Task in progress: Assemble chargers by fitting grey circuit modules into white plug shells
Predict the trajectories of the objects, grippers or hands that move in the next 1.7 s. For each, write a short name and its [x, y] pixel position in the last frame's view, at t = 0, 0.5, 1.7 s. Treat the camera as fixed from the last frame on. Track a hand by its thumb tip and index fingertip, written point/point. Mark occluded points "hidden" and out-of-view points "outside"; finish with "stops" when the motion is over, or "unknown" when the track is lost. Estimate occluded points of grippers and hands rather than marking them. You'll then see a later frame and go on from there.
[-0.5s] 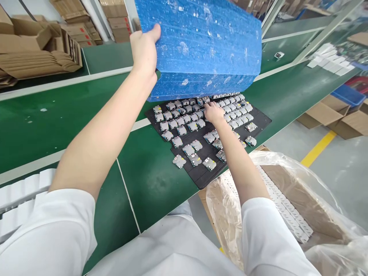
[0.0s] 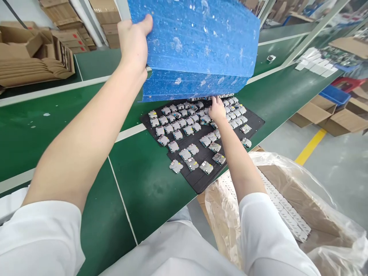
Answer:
blue plastic tray: [197, 46] [192, 48] [180, 39]
row of grey circuit modules: [217, 97] [209, 95] [212, 87]
left hand: [146, 19]/[143, 13] [134, 19]/[134, 15] outside
right hand: [211, 108]/[212, 97] [209, 107]/[207, 107] [220, 104]/[216, 102]

